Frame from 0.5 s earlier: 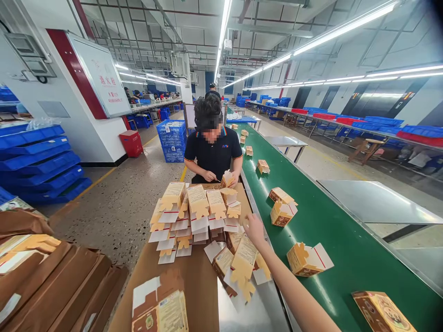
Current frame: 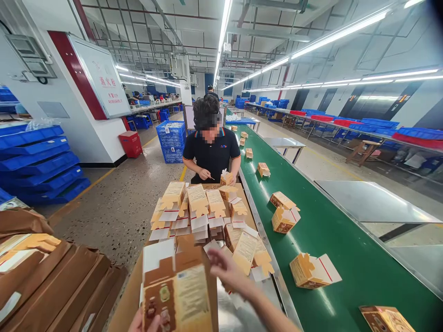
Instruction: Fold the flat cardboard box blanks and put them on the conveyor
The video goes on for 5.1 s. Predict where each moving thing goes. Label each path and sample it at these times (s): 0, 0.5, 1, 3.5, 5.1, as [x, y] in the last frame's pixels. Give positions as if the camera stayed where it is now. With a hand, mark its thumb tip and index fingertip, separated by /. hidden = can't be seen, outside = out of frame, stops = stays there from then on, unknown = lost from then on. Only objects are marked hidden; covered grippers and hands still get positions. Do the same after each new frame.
brown and yellow cardboard box: hidden [238, 317] outside hidden hidden
right hand: [213, 260]/[211, 246] outside/[239, 290] outside/[242, 327] outside [237, 285]/[238, 270]

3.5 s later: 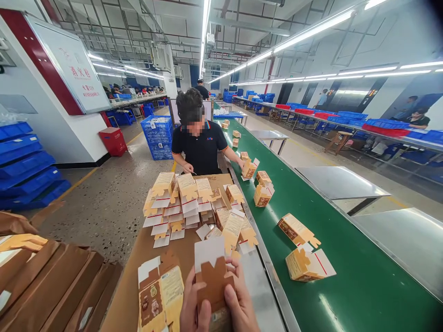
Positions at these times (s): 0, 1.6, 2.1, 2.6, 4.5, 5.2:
brown and yellow cardboard box: [161, 297] hidden [217, 265] [211, 277] hidden hidden
brown and yellow cardboard box: hidden hidden [165, 288] [165, 288] [197, 270] [214, 278]
right hand: [226, 286]/[214, 275] [223, 248]/[224, 240] [229, 292]/[220, 244] [226, 288]/[219, 270] [212, 262]/[204, 250] [226, 289]/[224, 270]

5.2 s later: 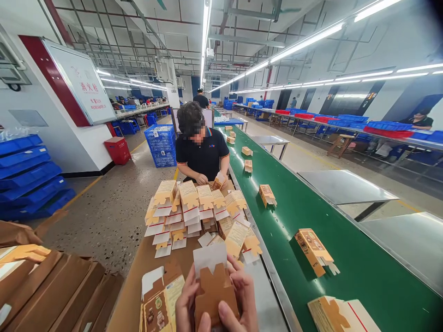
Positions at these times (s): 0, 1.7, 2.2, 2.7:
brown and yellow cardboard box: [162, 302] hidden [199, 284] hidden
right hand: [227, 302]/[226, 282] [223, 251]/[225, 241] [218, 310]/[206, 269] unknown

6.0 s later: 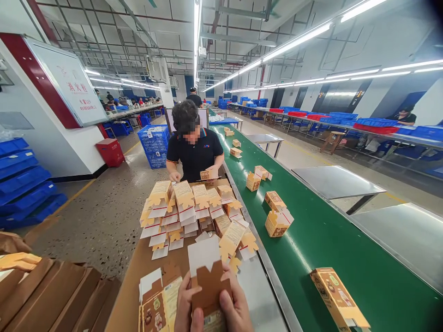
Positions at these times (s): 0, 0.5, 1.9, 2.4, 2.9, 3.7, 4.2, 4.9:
brown and yellow cardboard box: [160, 304] [160, 304] hidden [211, 263] [211, 273] [226, 275] [230, 202] [218, 198]
brown and yellow cardboard box: hidden hidden hidden [180, 266] [180, 266] [180, 266] [193, 266] [201, 264]
left hand: [193, 301]/[200, 288] [194, 283]/[201, 288] unknown
right hand: [221, 296]/[211, 274] [212, 300]/[209, 282] [207, 264]/[211, 247] [217, 296]/[212, 253] [224, 289]/[224, 266] [234, 282]/[231, 257] [238, 197]/[238, 198] [220, 249]/[225, 240]

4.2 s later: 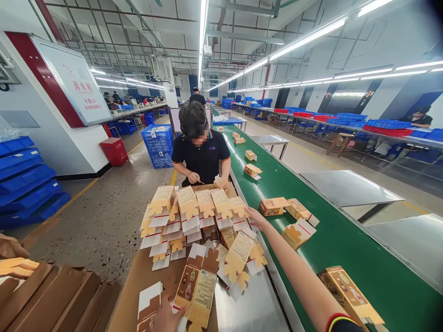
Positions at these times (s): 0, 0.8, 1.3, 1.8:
brown and yellow cardboard box: [237, 212] [227, 211] stops
brown and yellow cardboard box: [197, 286] [209, 302] outside outside
right hand: [246, 206]/[245, 207] [228, 271]/[232, 257] outside/[220, 286] outside/[226, 305]

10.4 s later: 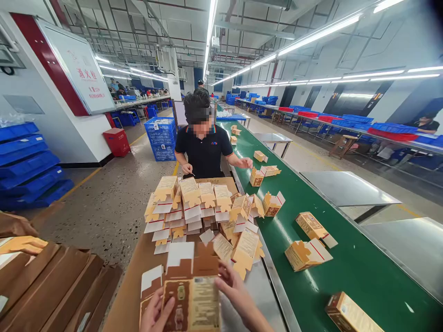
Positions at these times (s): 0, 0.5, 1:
brown and yellow cardboard box: [191, 297] [226, 292] [230, 289]
right hand: [218, 276]/[216, 261] [233, 307]/[232, 257] unknown

